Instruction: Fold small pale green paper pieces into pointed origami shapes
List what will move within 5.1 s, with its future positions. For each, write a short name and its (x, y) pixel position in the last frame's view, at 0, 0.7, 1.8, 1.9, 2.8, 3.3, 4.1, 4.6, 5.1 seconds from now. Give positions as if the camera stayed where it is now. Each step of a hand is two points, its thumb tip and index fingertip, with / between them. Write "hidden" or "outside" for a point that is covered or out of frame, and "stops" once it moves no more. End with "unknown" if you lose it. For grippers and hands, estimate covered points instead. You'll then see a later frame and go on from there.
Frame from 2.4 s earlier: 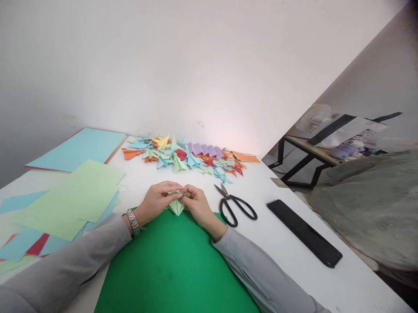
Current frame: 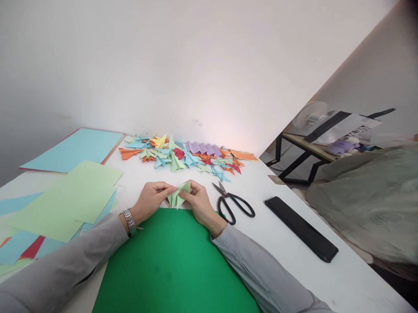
pale green folded origami paper: (178, 196) (176, 197) (175, 199) (175, 200) (174, 207) (174, 210) (173, 213) (173, 207) (173, 213)
left hand: (178, 188)/(177, 193) (180, 194)/(178, 191) (176, 193)/(178, 190) (175, 193)/(178, 193) (178, 197)/(183, 197) (185, 205)/(186, 203) (183, 206)/(184, 207) (181, 204)/(190, 198) (182, 204)/(182, 207)
right hand: (177, 191)/(181, 191) (175, 193)/(179, 191) (175, 195)/(177, 191) (174, 197)/(176, 192) (172, 203)/(170, 200) (171, 205)/(173, 202) (169, 207)/(171, 204) (172, 204)/(172, 199) (170, 205)/(170, 202)

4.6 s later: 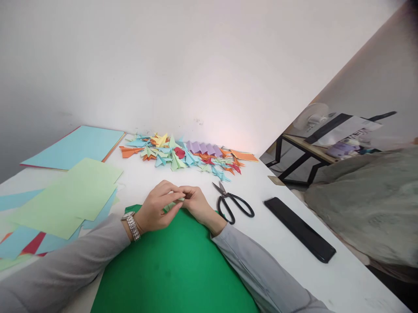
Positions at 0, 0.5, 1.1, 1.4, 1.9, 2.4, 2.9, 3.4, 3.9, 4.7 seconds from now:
pale green folded origami paper: (173, 205) (173, 211) (174, 210) (173, 209) (177, 194) (174, 188) (173, 190) (177, 193) stops
left hand: (181, 202)/(190, 196) (182, 202)/(182, 205) (179, 196)/(179, 201) (174, 192)/(179, 197) (176, 188)/(176, 189) (176, 183)/(173, 187) (176, 184)/(172, 188) (178, 189)/(172, 197) (176, 189)/(176, 187) (169, 184)/(172, 184)
right hand: (172, 202)/(173, 198) (170, 203)/(170, 201) (171, 203)/(170, 201) (170, 203)/(171, 201) (183, 186)/(177, 186) (180, 185)/(176, 188) (178, 186)/(174, 190) (181, 184)/(176, 187) (176, 196)/(176, 187) (178, 193)/(177, 188)

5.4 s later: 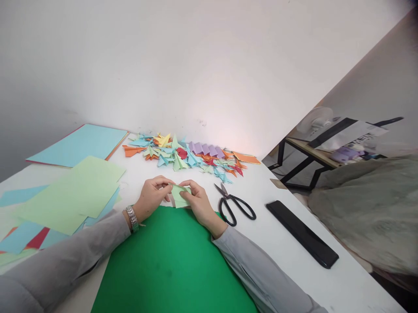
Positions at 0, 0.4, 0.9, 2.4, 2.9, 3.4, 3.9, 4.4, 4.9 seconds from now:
pale green folded origami paper: (180, 196) (180, 195) (183, 191) (175, 194) (172, 196) (172, 200) stops
left hand: (174, 186)/(175, 186) (171, 182)/(174, 183) (183, 196)/(181, 186) (181, 191)/(177, 186) (182, 191)/(178, 191) (181, 187)/(163, 195) (180, 186)/(166, 195) (178, 183)/(168, 195) (168, 173)/(173, 188)
right hand: (180, 193)/(179, 188) (180, 193)/(179, 187) (181, 188)/(183, 184) (175, 191)/(180, 193) (175, 192)/(179, 197) stops

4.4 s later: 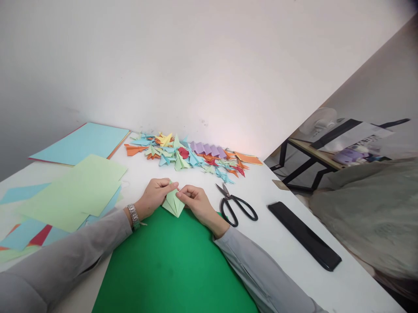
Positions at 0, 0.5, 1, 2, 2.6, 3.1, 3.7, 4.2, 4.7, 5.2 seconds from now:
pale green folded origami paper: (174, 202) (173, 201) (174, 202) (176, 193) (176, 194) (177, 193) (178, 195) (179, 192) (178, 189) (181, 190)
left hand: (179, 183)/(169, 195) (170, 172)/(175, 188) (178, 180)/(174, 191) (182, 188)/(180, 190) (183, 187)/(180, 193) (183, 189)/(177, 193) (186, 194)/(178, 196) (183, 190)/(177, 196) (182, 182)/(176, 195) (185, 190)/(177, 198)
right hand: (176, 194)/(179, 198) (176, 194)/(178, 199) (175, 194)/(179, 199) (179, 190)/(182, 197) (176, 191)/(181, 200) (175, 195)/(178, 198) (174, 199)/(178, 197) (172, 203)/(176, 198) (172, 201)/(177, 198) (173, 199)/(177, 197)

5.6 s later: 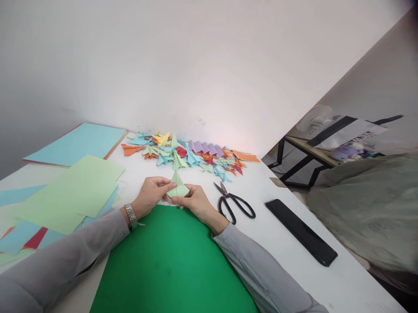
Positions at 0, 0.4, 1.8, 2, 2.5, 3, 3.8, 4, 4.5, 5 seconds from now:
left hand: (181, 186)/(176, 187) (181, 190)/(175, 189) (179, 185)/(172, 195) (179, 185)/(172, 194) (181, 193)/(180, 176) (180, 189)/(177, 187) (182, 192)/(174, 190) stops
right hand: (171, 199)/(174, 196) (171, 198)/(173, 199) (174, 192)/(173, 202) (172, 195)/(175, 202) (180, 184)/(181, 195) (177, 188)/(179, 197) (173, 195)/(177, 200) stops

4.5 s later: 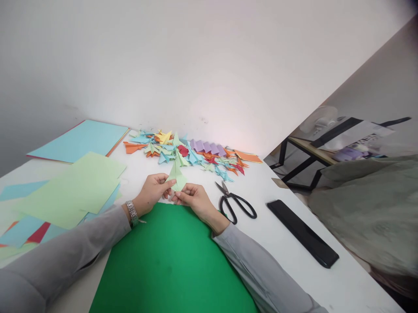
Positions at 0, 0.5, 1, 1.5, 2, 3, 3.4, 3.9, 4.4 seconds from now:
pale green folded origami paper: (177, 178) (177, 178) (178, 178) (177, 178) (176, 187) (173, 200) (173, 200) (177, 188) (178, 187)
left hand: (180, 181)/(173, 187) (181, 182)/(174, 187) (180, 181)/(174, 186) (181, 184)/(175, 187) (180, 182)/(173, 192) (183, 190)/(178, 192) (179, 179)/(178, 192) (180, 181)/(181, 181) (176, 182)/(180, 179)
right hand: (174, 193)/(179, 197) (175, 191)/(180, 197) (178, 195)/(180, 196) (175, 190)/(179, 197) (172, 196)/(179, 201) (174, 194)/(181, 202) (174, 195)/(180, 204) (179, 185)/(182, 194) (184, 184)/(184, 181)

